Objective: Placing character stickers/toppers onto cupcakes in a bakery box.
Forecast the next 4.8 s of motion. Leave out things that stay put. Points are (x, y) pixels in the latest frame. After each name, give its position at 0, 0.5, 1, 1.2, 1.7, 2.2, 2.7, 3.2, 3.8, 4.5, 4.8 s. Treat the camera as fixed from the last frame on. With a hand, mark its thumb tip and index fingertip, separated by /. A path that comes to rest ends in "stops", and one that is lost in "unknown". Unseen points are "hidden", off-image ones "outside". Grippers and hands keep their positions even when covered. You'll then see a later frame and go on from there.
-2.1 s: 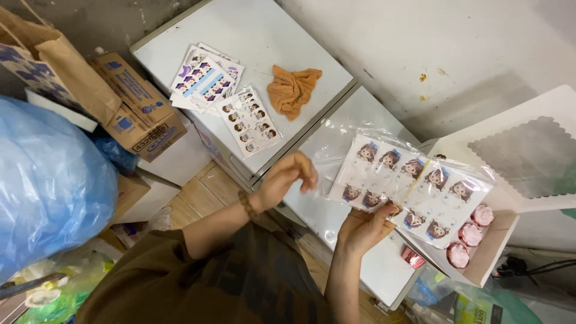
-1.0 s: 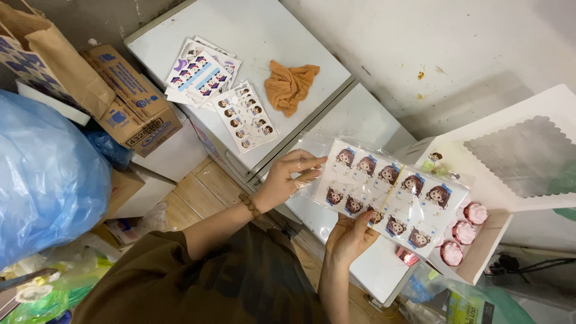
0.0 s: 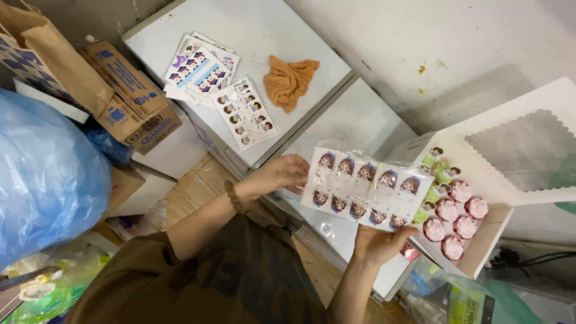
clear plastic pack of girl topper sheets: (364, 187) (372, 192) (376, 198) (377, 201) (374, 196) (366, 194) (357, 194) (331, 202) (332, 199) (333, 197) (312, 215)
full sheet of girl toppers: (364, 189) (373, 194) (375, 200) (378, 204) (374, 198) (366, 197) (351, 195) (326, 203) (323, 192) (321, 187) (306, 200)
left hand: (307, 179)/(307, 176) (311, 187)/(321, 176) (311, 193)/(324, 186) (309, 197)/(327, 189) (304, 187)/(321, 180) (296, 192)/(305, 200) (309, 183)/(328, 192) (294, 191)/(303, 192) (297, 181)/(288, 172) (291, 169)/(286, 157) (303, 170)/(304, 161)
right hand: (418, 228)/(411, 198) (426, 233)/(420, 200) (428, 240)/(423, 205) (433, 243)/(428, 207) (433, 237)/(428, 199) (429, 228)/(421, 195) (424, 218)/(411, 183) (377, 209)/(372, 204) (366, 212)/(362, 205) (378, 231)/(367, 207) (379, 227)/(329, 203)

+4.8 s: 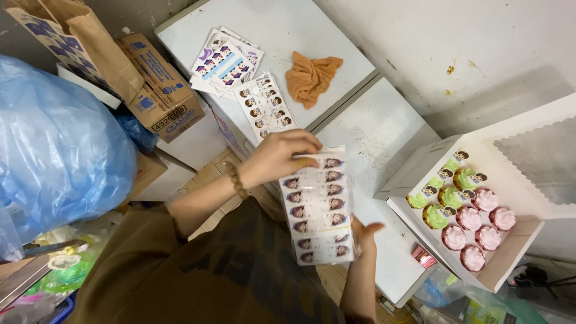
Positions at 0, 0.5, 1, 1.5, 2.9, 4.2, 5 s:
clear plastic pack of girl topper sheets: (320, 211) (327, 207) (336, 180) (338, 148) stops
full sheet of girl toppers: (316, 195) (316, 171) (282, 85) (331, 144) hidden (316, 155) (316, 155)
girl topper sheet with punched-out holes: hidden hidden hidden hidden (297, 136) (416, 257) (431, 272)
girl character topper: hidden hidden hidden hidden (304, 114) (442, 258) (465, 280)
girl character topper: hidden hidden hidden hidden (290, 157) (392, 264) (409, 282)
girl character topper: hidden hidden hidden hidden (316, 127) (433, 270) (447, 287)
girl character topper: hidden hidden hidden hidden (261, 128) (396, 230) (418, 244)
left hand: (313, 162)/(315, 153) (318, 119)/(316, 115) (275, 68)/(278, 57) (303, 116)/(304, 115) (306, 164)/(300, 150) (405, 255)/(408, 242) (431, 266)/(437, 255)
right hand: (391, 230)/(341, 203) (348, 217)/(344, 201) (347, 188)/(350, 182) (375, 175)/(370, 162) (343, 180)/(357, 171) (429, 266)/(455, 253) (465, 280)/(478, 276)

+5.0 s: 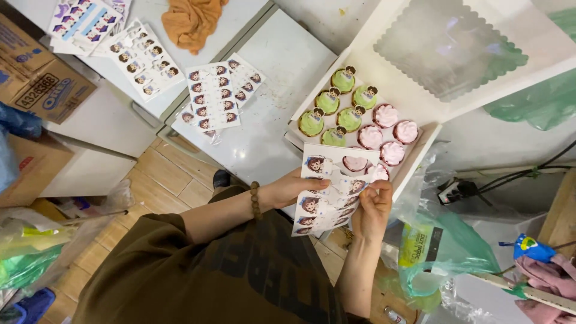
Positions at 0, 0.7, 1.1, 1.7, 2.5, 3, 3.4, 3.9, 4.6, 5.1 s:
girl topper sheet with punched-out holes: (333, 191) (333, 179) (331, 186) (283, 171) (268, 160) (269, 159) (290, 164) (335, 171) (342, 173) (333, 176)
girl character topper: (355, 186) (351, 182) (354, 184) (395, 176) (403, 116) (400, 117) (395, 113) stops
girl character topper: (313, 204) (311, 200) (310, 202) (264, 179) (252, 169) (253, 167) (270, 173) (315, 182) (329, 183) (328, 182)
girl character topper: (349, 202) hidden hidden (304, 174) (290, 163) (292, 163) (310, 171) (354, 180) (360, 179) hidden
girl character topper: (318, 166) (314, 162) (316, 165) (265, 137) (247, 128) (249, 128) (270, 130) (317, 135) (345, 139) (347, 134)
girl character topper: hidden hidden hidden hidden hidden hidden hidden (314, 156) (336, 162) (337, 157)
left hand: (327, 183)/(338, 173) (321, 179)/(334, 171) (320, 179)/(332, 174) (278, 158)/(293, 152) (259, 144)/(278, 137) (260, 144)/(280, 137) (278, 152)/(294, 141) (325, 175)/(332, 158) (306, 163)/(330, 163) (321, 169)/(330, 156)
right hand: (367, 191)/(379, 185) (350, 193)/(365, 176) (348, 198)/(357, 183) (406, 179)/(401, 174) (407, 117)/(415, 112) (403, 119)/(409, 116) (378, 138)/(379, 128) (357, 184)/(374, 165) (360, 185)/(369, 173) (356, 190)/(377, 172)

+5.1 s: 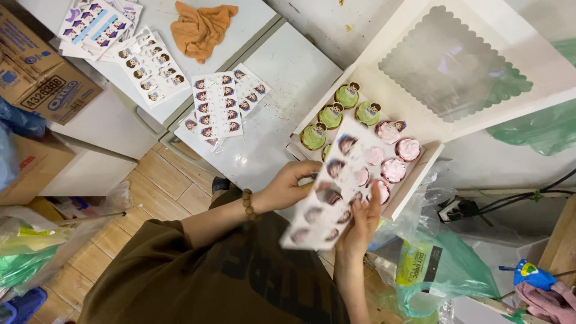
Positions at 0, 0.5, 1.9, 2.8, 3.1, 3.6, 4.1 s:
girl topper sheet with punched-out holes: (333, 187) (327, 190) (256, 180) (278, 167) (328, 147) (339, 163) (323, 189)
girl character topper: (328, 193) (349, 194) (423, 145) (412, 141) stops
girl character topper: hidden hidden (269, 183) (293, 177) (341, 160) (354, 179) (349, 178)
girl character topper: (348, 145) (334, 145) hidden (280, 125) (325, 107) (332, 130) hidden
girl character topper: (337, 168) hidden hidden (269, 141) (314, 127) (322, 151) hidden
left hand: (321, 180)/(331, 166) (312, 197)/(313, 197) (255, 154)/(270, 139) (271, 146)/(276, 138) (313, 148)/(314, 130) (322, 167)/(334, 158) (316, 162)/(324, 160)
right hand: (356, 202)/(377, 184) (358, 197)/(375, 195) (428, 143)/(432, 139) (368, 168)/(365, 154) (339, 174)/(337, 168) (362, 185)/(362, 170) (350, 181)/(354, 184)

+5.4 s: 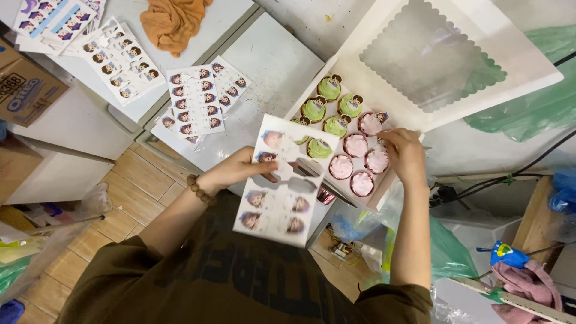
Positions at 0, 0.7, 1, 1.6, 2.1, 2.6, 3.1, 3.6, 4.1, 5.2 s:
girl topper sheet with punched-out holes: (285, 180) (285, 163) (283, 164) (298, 168) (303, 210) (303, 209) (291, 212) (266, 195) (264, 199) (306, 166)
girl character topper: (380, 138) (366, 141) (359, 137) stops
girl character topper: (275, 140) (271, 140) (272, 139) (289, 150) (304, 186) (305, 188) (306, 187) (404, 165) (392, 154) (377, 154)
girl character topper: (269, 158) (266, 158) (265, 157) (285, 167) (287, 194) (277, 190) (265, 186) (253, 182) (252, 185) (287, 152)
left hand: (274, 172)/(281, 172) (270, 164)/(276, 170) (270, 163)/(276, 166) (295, 156)/(297, 158) (304, 195)/(311, 170) (303, 198)/(313, 168) (304, 201)/(314, 168) (273, 178)/(279, 162) (271, 179)/(277, 165) (296, 146)/(297, 125)
right hand: (389, 140)/(386, 130) (371, 138)/(378, 121) (373, 141)/(381, 122) (321, 179)/(346, 150) (311, 199)/(317, 179) (311, 200)/(317, 182) (308, 204)/(308, 201) (396, 168)/(400, 163) (391, 155)/(399, 150) (325, 218)/(320, 167)

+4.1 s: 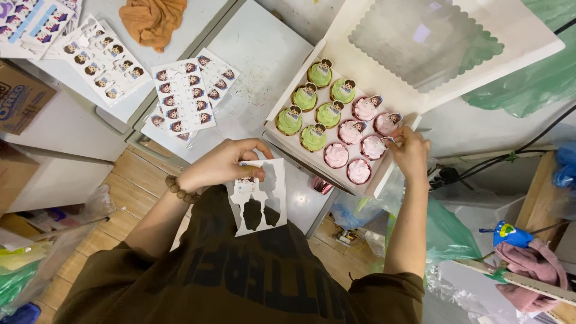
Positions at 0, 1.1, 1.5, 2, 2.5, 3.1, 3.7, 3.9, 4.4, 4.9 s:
girl topper sheet with punched-out holes: (257, 195) (299, 160) (312, 155) (304, 159) (294, 157) (284, 166) (241, 189) (224, 154) (211, 124) (196, 143)
girl character topper: (388, 141) (370, 143) stops
girl character topper: (245, 182) (278, 146) hidden hidden hidden (274, 176) (282, 165) (308, 160) (387, 170) (375, 157)
left hand: (264, 175)/(269, 160) (287, 140)/(286, 118) (300, 155)/(297, 124) (291, 162)/(290, 133) (278, 164)/(273, 134) (275, 155)/(273, 152) (213, 216)/(242, 181) (214, 178)/(217, 159) (204, 145)/(197, 126) (191, 148)/(180, 128)
right hand: (387, 142)/(396, 136) (321, 212)/(314, 159) (329, 173)/(336, 154) (305, 175)/(318, 159) (304, 173)/(322, 155) (291, 174)/(299, 179) (298, 165)/(292, 159) (318, 165)/(316, 162) (381, 167)/(383, 164) (372, 159)/(377, 155)

